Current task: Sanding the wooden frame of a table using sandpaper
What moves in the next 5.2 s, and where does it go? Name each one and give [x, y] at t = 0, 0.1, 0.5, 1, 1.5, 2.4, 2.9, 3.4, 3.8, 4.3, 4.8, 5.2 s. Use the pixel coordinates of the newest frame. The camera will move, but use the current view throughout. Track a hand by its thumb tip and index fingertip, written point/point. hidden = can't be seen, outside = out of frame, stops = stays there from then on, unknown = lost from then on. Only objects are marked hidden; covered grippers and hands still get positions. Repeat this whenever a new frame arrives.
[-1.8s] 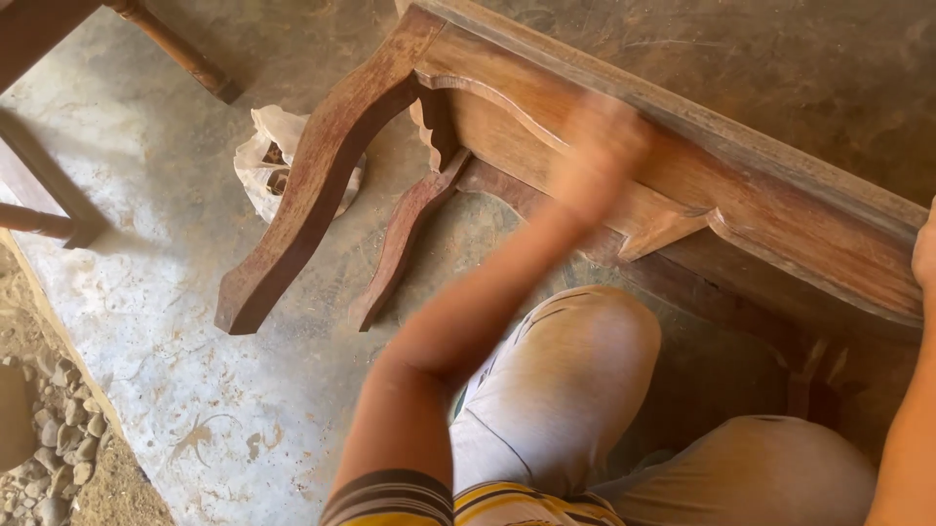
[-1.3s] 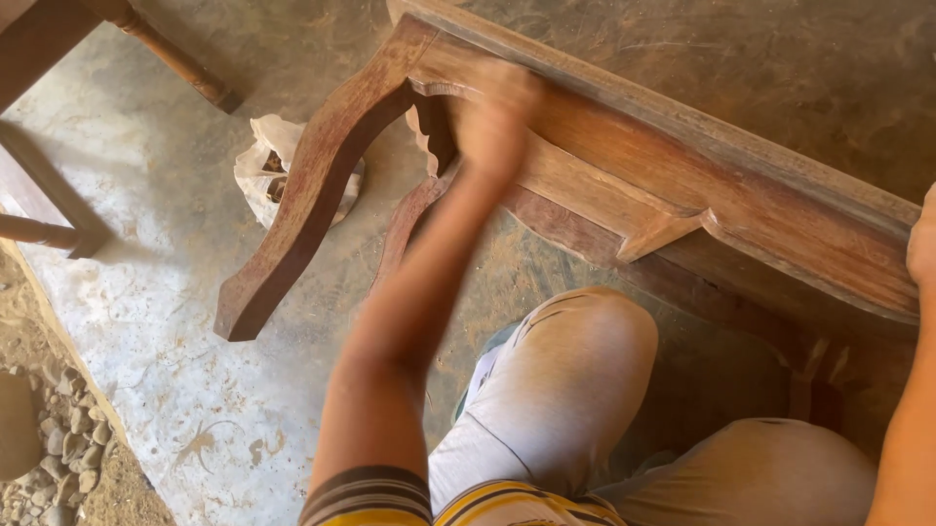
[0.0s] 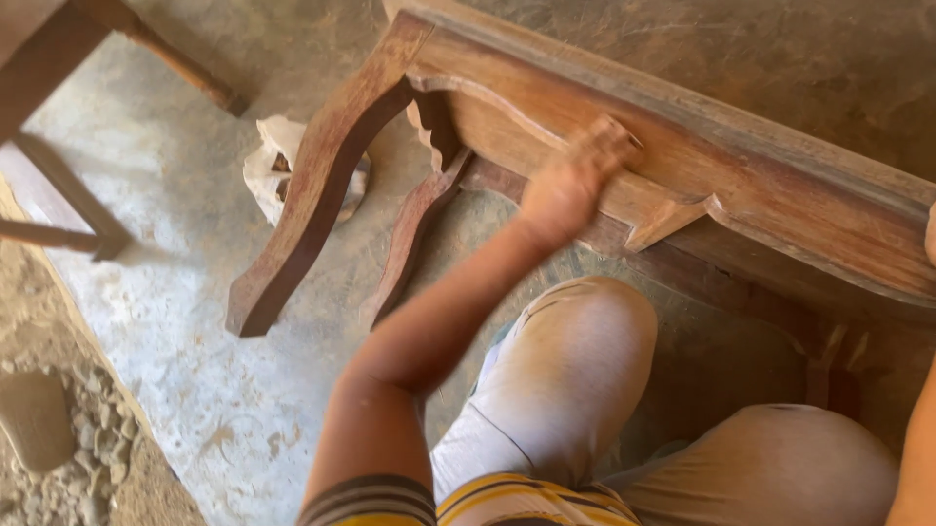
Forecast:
small folded piece of sandpaper: [622, 134] [520, 87] [699, 177] [694, 155] [669, 142] outside [728, 186] [888, 290] [744, 201] outside [845, 264] outside
left hand: [590, 175]/[628, 145] [490, 121]/[530, 84] [667, 227]/[721, 188] [692, 204]/[704, 173] [628, 170]/[681, 153] [915, 354]/outside [685, 207]/[735, 216] [842, 294]/[893, 298] [700, 211]/[757, 208] [920, 342]/outside [778, 281]/[864, 275] [891, 342]/outside

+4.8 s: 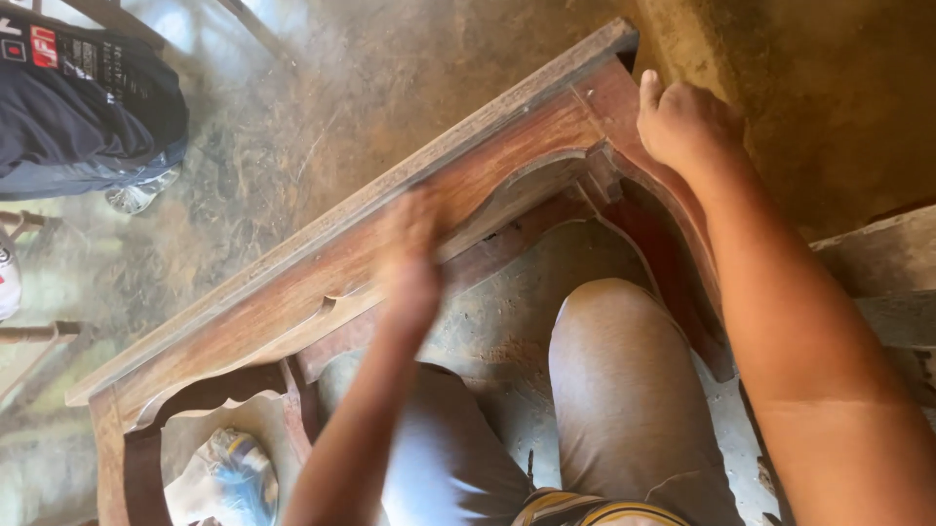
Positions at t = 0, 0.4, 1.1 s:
small folded piece of sandpaper: [418, 205] [496, 161] [587, 115]
left hand: [415, 256]/[431, 195] [491, 203]/[512, 159] [584, 159]/[602, 104]

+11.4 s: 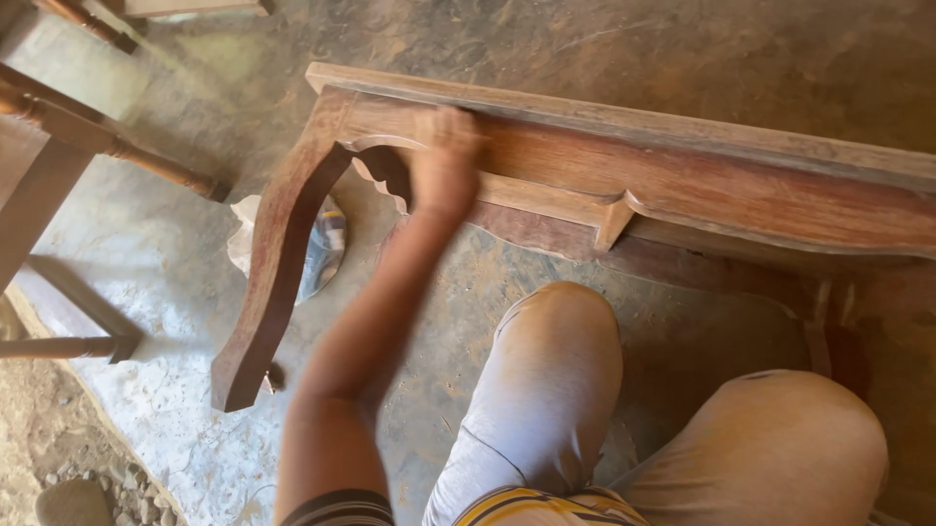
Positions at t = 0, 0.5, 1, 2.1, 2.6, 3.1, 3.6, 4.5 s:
small folded piece of sandpaper: [450, 123] [436, 129] outside [889, 252] outside outside [911, 270] [825, 244]
left hand: [459, 148]/[464, 111] [448, 152]/[447, 125] outside [827, 274]/[903, 280] outside outside [841, 266]/outside [787, 265]/[859, 275]

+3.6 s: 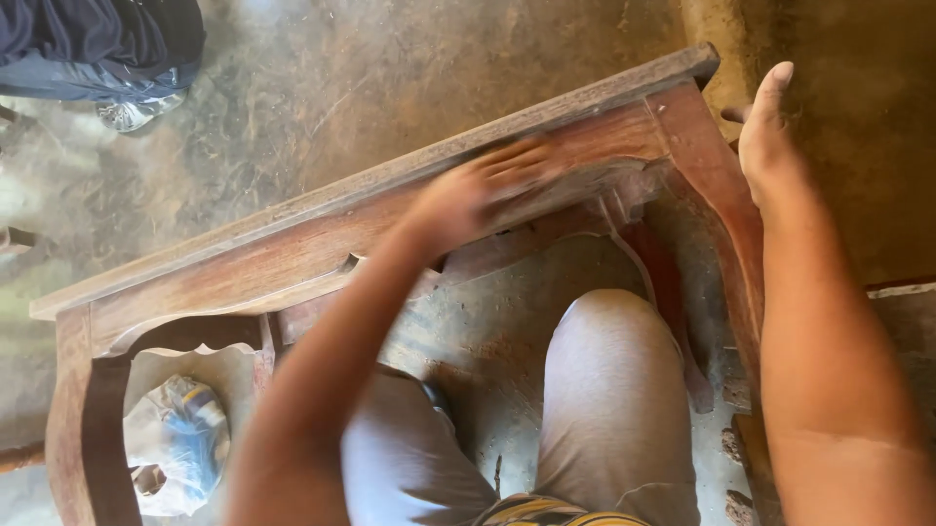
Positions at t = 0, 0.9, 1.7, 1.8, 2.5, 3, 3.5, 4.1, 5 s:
small folded piece of sandpaper: [526, 161] [450, 193] [458, 204] [358, 238] [446, 215] [637, 149] [276, 273] [287, 267] [375, 228]
left hand: [493, 190]/[558, 162] [446, 224]/[487, 197] [451, 233]/[495, 222] [348, 272]/[384, 236] [416, 243]/[481, 223] [587, 188]/[654, 146] [281, 303]/[288, 269] [285, 313]/[299, 253] [387, 264]/[395, 217]
right hand: [789, 72]/[719, 112] [751, 83]/[721, 162] [741, 101]/[731, 172] [730, 104]/[730, 173] [746, 103]/[728, 177] [718, 111]/[712, 160] [728, 102]/[721, 177] [725, 91]/[732, 147] [716, 98]/[723, 148]

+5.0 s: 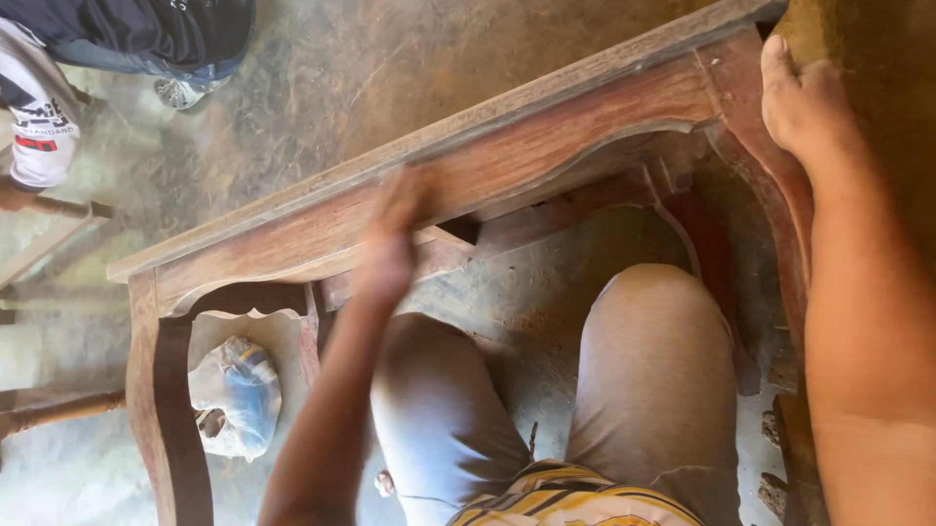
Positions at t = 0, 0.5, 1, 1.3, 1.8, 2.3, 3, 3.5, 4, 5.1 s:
small folded piece of sandpaper: [411, 184] [416, 195] [251, 244] [148, 276] [534, 136] [442, 184] [630, 126] [622, 118] [741, 81] [453, 172]
left hand: [421, 221]/[430, 174] [433, 236]/[426, 203] [265, 274]/[252, 240] [188, 292]/[176, 268] [533, 180]/[559, 144] [461, 221]/[477, 186] [633, 167]/[655, 134] [614, 170]/[647, 123] [729, 126]/[759, 86] [466, 209]/[474, 172]
right hand: [776, 45]/[780, 103] [755, 13]/[741, 14] [786, 9]/[782, 50] [801, 50]/[818, 99] [795, 44]/[792, 107] [795, 55]/[791, 116] [795, 56]/[796, 114] [801, 58]/[798, 117] [798, 68]/[802, 116] [811, 50]/[816, 102]

